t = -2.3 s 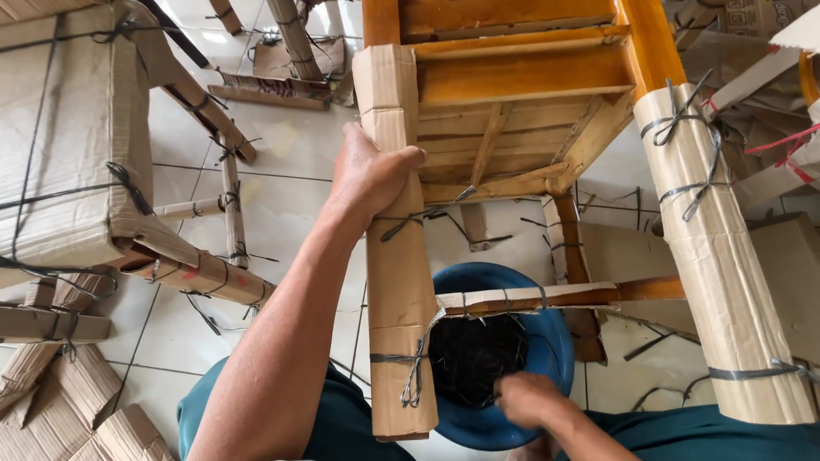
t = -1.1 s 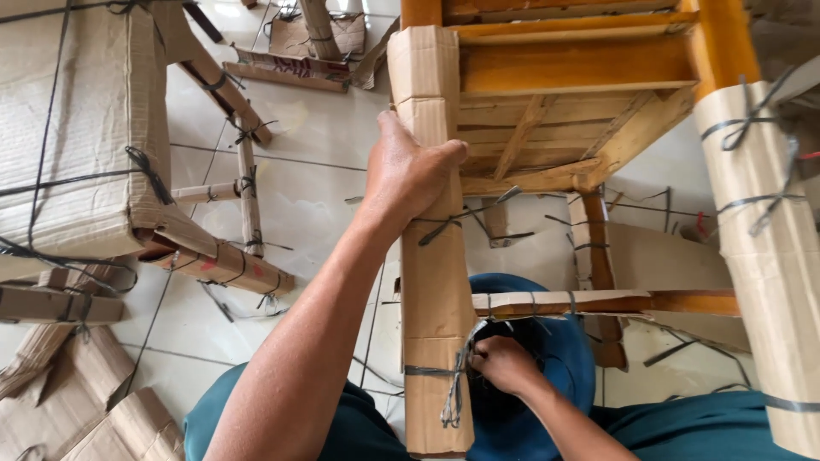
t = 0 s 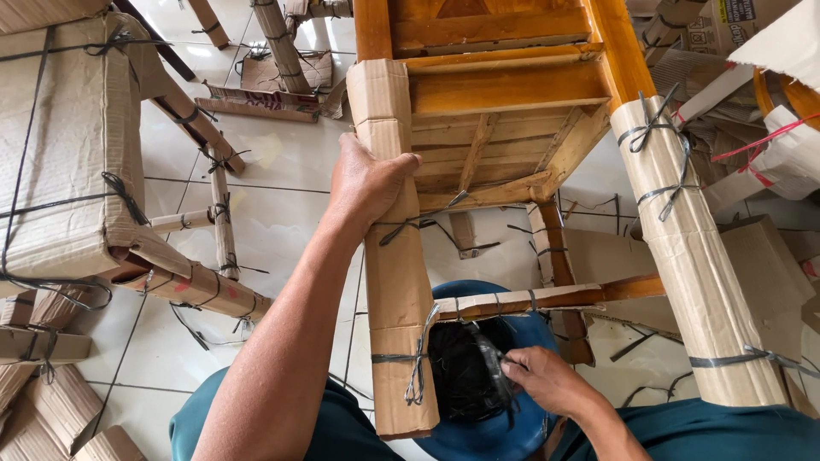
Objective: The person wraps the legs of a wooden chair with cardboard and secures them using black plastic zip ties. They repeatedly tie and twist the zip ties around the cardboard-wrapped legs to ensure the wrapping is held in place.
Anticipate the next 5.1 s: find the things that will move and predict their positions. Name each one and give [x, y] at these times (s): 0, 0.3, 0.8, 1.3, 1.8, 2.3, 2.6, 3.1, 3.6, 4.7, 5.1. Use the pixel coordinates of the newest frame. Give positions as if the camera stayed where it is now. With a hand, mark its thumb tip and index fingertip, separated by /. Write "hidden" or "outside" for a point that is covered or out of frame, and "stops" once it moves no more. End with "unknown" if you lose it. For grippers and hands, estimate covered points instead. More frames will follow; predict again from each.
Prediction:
black plastic tie: [495, 359] [517, 347] [513, 303] [479, 193] [430, 142] [390, 147] [388, 149] [389, 151] [398, 141] [396, 114] [392, 118]
left hand: [415, 158]/[374, 149] [416, 158]/[375, 150] [414, 150]/[375, 143] [459, 163]/[453, 137] [378, 126]/[383, 163] [376, 170]/[387, 176] [398, 194]/[398, 206] [362, 124]/[357, 145] [411, 144]/[353, 113] [398, 127]/[405, 127] [394, 108]/[401, 126]
right hand: [501, 364]/[511, 377] [516, 350]/[502, 365] [533, 298]/[511, 319] [517, 196]/[482, 221] [491, 156]/[471, 186] [453, 163]/[436, 174] [408, 175]/[384, 178] [428, 146]/[434, 171] [417, 126]/[420, 153] [400, 97]/[420, 124] [428, 112]/[427, 109]

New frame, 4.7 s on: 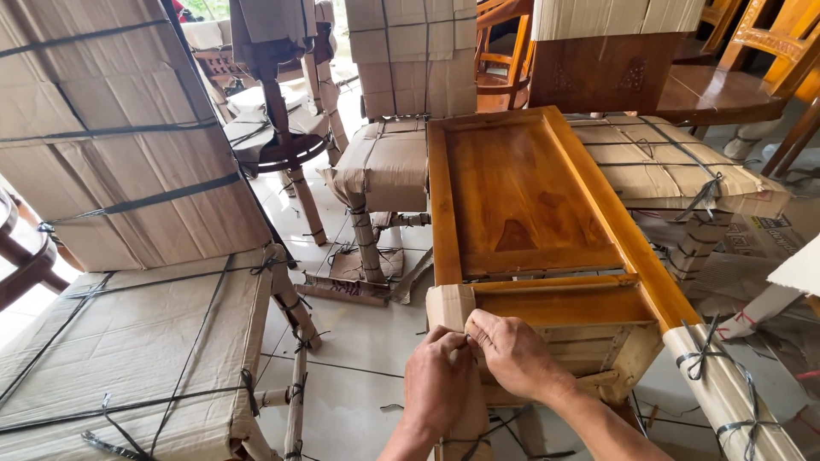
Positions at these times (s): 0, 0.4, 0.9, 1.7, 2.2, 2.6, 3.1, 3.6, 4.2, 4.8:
black plastic tie: [465, 337] [462, 340] [465, 339] [464, 339] [463, 336] [462, 342] [469, 341] [460, 340] [452, 349] [461, 353]
left hand: [466, 346]/[472, 345] [464, 333]/[470, 346] [460, 332]/[469, 351] [454, 355]/[470, 360] [463, 356]/[469, 358] [457, 357]/[462, 352] [466, 359]/[470, 332] [443, 332]/[442, 350] [416, 330]/[427, 348] [438, 324]/[447, 344]
right hand: [469, 326]/[486, 347] [492, 337]/[491, 332] [472, 347]/[476, 349] [470, 344]/[476, 349] [471, 341]/[472, 335] [469, 345]/[467, 341] [473, 342]/[472, 356] [474, 341]/[482, 354] [489, 329]/[482, 348] [506, 325]/[504, 338]

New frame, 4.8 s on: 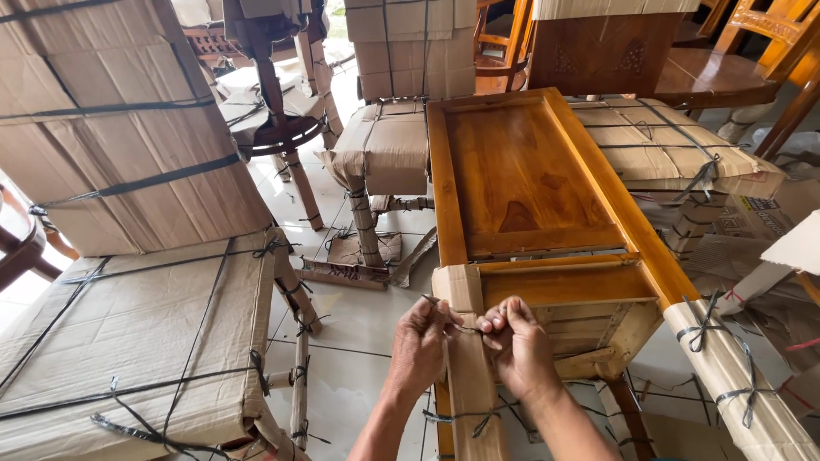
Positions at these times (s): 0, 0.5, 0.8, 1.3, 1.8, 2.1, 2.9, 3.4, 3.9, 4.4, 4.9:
black plastic tie: [465, 329] [479, 331] [477, 319] [498, 307] [498, 308] [498, 320] [480, 319] [483, 326] [472, 330] [468, 330] [483, 331]
left hand: [443, 300]/[452, 320] [467, 300]/[468, 319] [468, 291]/[465, 316] [490, 303]/[477, 317] [477, 322]/[471, 334] [479, 300]/[480, 326] [475, 296]/[475, 322] [482, 291]/[480, 310] [319, 272]/[331, 272] [440, 314]/[443, 300] [477, 316]/[477, 327]
right hand: [508, 302]/[507, 314] [517, 312]/[512, 333] [493, 298]/[484, 320] [525, 294]/[511, 307] [521, 283]/[499, 293] [533, 297]/[517, 311] [506, 316]/[500, 329] [495, 321]/[495, 345] [488, 324]/[488, 343] stops

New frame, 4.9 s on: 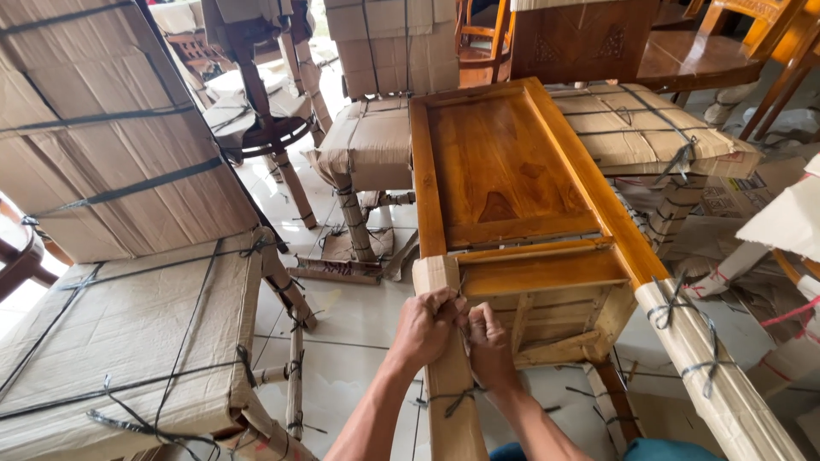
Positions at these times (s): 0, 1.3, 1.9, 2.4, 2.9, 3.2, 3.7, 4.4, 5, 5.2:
left hand: [452, 306]/[452, 316] [454, 306]/[462, 313] [452, 310]/[449, 303] [444, 323]/[444, 289] [445, 316]/[443, 307] [453, 321]/[458, 319] [431, 324]/[436, 320] [454, 346]/[455, 351] [448, 345]/[465, 357] [448, 337]/[472, 357]
right hand: [470, 312]/[466, 330] [465, 310]/[464, 316] [459, 307]/[457, 317] [460, 309]/[462, 307] [461, 309]/[455, 319] [463, 307]/[458, 322] [476, 322]/[474, 337] [457, 359]/[453, 357] [449, 374]/[465, 383] [454, 387]/[470, 403]

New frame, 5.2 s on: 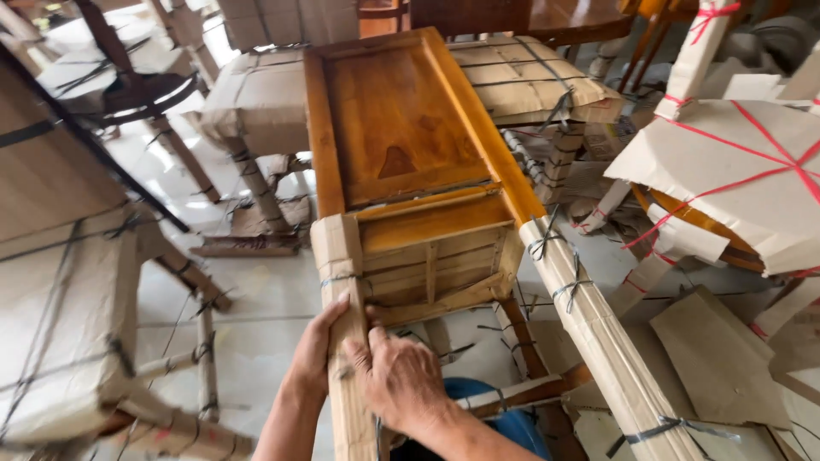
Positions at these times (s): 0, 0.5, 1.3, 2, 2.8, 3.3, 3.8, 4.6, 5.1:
black plastic tie: hidden hidden hidden hidden outside [385, 399] [373, 389] [590, 389] [625, 415]
left hand: [347, 292]/[373, 308] [358, 362]/[308, 359] [372, 365]/[301, 316] [358, 366]/[303, 317] [434, 438]/[443, 379] [301, 375]/[330, 380] [270, 373]/[297, 378] [485, 407]/[477, 421] [588, 430]/[573, 437]
right hand: [349, 338]/[371, 352] [411, 414]/[408, 383] outside outside [470, 423]/[465, 435] [474, 408]/[466, 429] [470, 381]/[465, 402] [713, 352]/[706, 363] [665, 368]/[644, 391]

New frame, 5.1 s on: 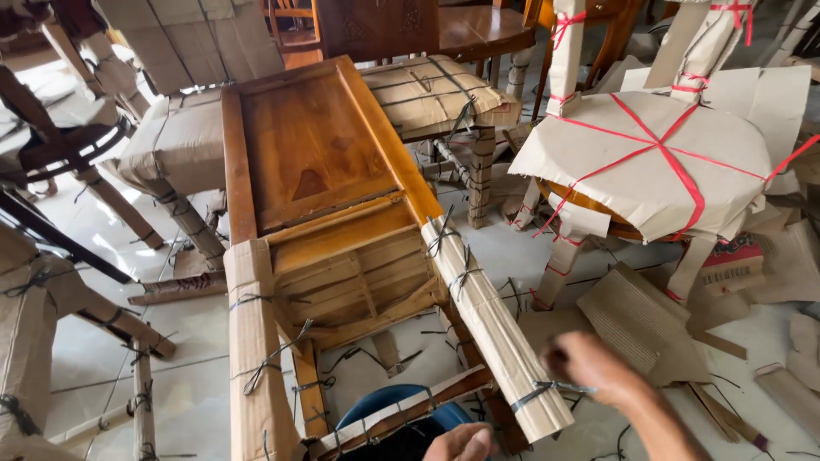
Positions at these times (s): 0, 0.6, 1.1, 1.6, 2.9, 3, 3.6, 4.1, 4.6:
black plastic tie: [525, 394] [501, 329] [522, 310] [511, 309] [496, 311] [497, 313] [504, 302] [494, 307] [502, 316]
left hand: [485, 414]/[484, 425] [464, 322]/[466, 346] [518, 325]/[517, 334] [509, 306]/[503, 338] [486, 303]/[489, 320] [483, 307]/[483, 329] [495, 292]/[495, 313] [489, 292]/[476, 289] [512, 338]/[496, 289]
right hand: [557, 345]/[544, 369] [533, 310]/[552, 332] [522, 300]/[525, 307] [522, 306]/[520, 311] [517, 315]/[516, 316] [521, 319]/[519, 319] [516, 322]/[508, 289] [523, 313]/[503, 303] [517, 300]/[522, 323]

